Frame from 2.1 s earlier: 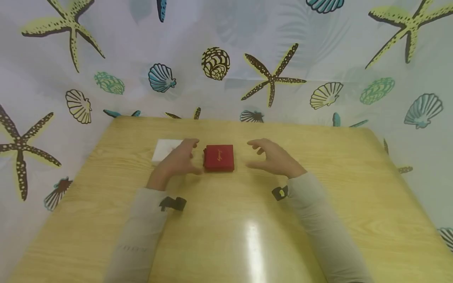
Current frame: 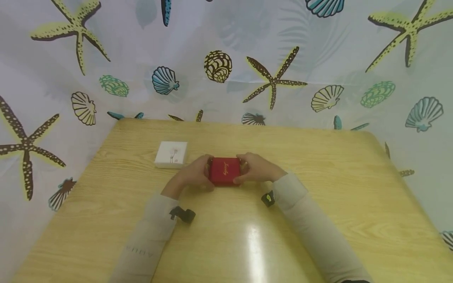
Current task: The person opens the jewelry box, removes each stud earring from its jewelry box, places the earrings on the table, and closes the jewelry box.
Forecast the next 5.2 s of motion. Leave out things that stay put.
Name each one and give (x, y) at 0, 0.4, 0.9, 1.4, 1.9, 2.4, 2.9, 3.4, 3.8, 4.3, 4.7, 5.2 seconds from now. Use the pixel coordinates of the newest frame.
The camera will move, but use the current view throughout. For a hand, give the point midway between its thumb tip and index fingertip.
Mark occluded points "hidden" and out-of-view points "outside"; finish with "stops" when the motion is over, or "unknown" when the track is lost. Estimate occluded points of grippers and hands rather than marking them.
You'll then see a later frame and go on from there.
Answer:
red jewelry box lid with gold lettering: (226, 169) (231, 181) (233, 186) stops
red jewelry box base with black insert: (226, 183) (231, 196) (231, 202) stops
left hand: (216, 171) (222, 182) (222, 185) (224, 187) (226, 187) stops
right hand: (236, 167) (243, 178) (239, 181) (235, 186) stops

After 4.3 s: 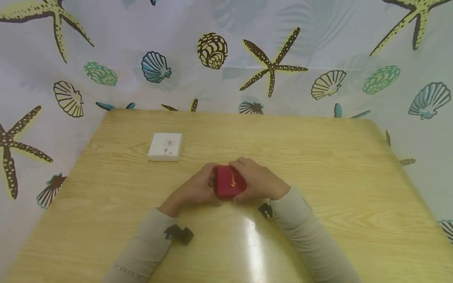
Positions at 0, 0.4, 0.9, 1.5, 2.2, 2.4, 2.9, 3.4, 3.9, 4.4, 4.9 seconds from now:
red jewelry box lid with gold lettering: (232, 180) (232, 180) (232, 182) (232, 181) (232, 181) (233, 180) (236, 176) (247, 169) (260, 162) (273, 156) (281, 154)
red jewelry box base with black insert: (228, 197) (228, 197) (228, 199) (228, 198) (228, 199) (228, 199) (231, 197) (232, 190) (233, 185) stops
right hand: (233, 180) (233, 181) (233, 182) (233, 181) (233, 181) (234, 180) (236, 175) (246, 168) (257, 161) (270, 156) (278, 153)

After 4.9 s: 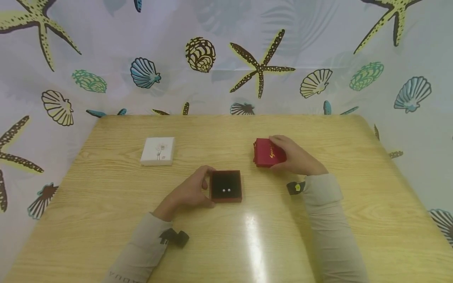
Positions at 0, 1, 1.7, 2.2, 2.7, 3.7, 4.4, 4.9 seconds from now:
right hand: (270, 152) (274, 156) (275, 156) (271, 154) (261, 160) (229, 182) (226, 187) (227, 187)

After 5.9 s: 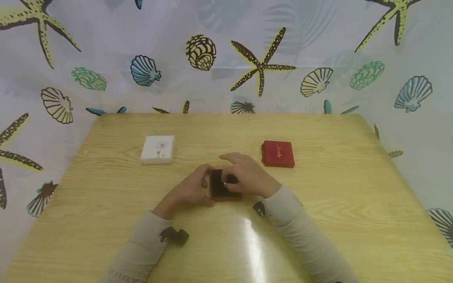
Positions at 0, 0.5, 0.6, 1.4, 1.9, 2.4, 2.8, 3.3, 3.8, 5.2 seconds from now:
pearl stud earring: (225, 185) (235, 174) (238, 173) (260, 164) (268, 168) (268, 169) (268, 169) (269, 169) stops
right hand: (228, 181) (237, 173) (239, 171) (263, 165) (271, 168) (270, 169) (270, 169) (272, 169) (265, 163) (231, 186)

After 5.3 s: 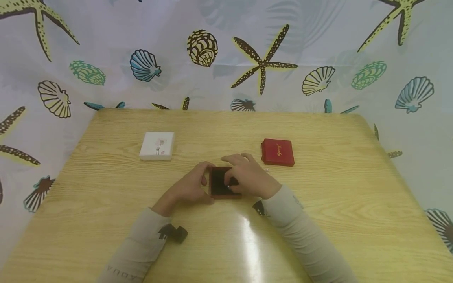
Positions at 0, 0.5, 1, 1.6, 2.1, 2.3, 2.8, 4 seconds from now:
pearl stud earring: (229, 186) (229, 186) (228, 186) (229, 184) (231, 181) (232, 180) (250, 168) (270, 167)
right hand: (230, 184) (230, 184) (230, 185) (230, 182) (233, 178) (234, 177) (251, 166) (271, 167)

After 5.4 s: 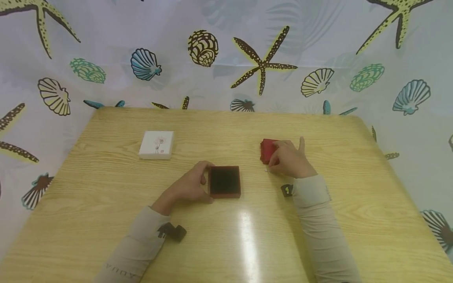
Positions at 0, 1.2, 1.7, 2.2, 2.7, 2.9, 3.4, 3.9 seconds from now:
red jewelry box lid with gold lettering: (270, 150) (266, 153) (265, 155) (259, 155) (247, 153) (240, 157) (219, 166) (205, 177)
right hand: (270, 167) (265, 151) (265, 152) (264, 150) (255, 146) (251, 149) (238, 157) (227, 167)

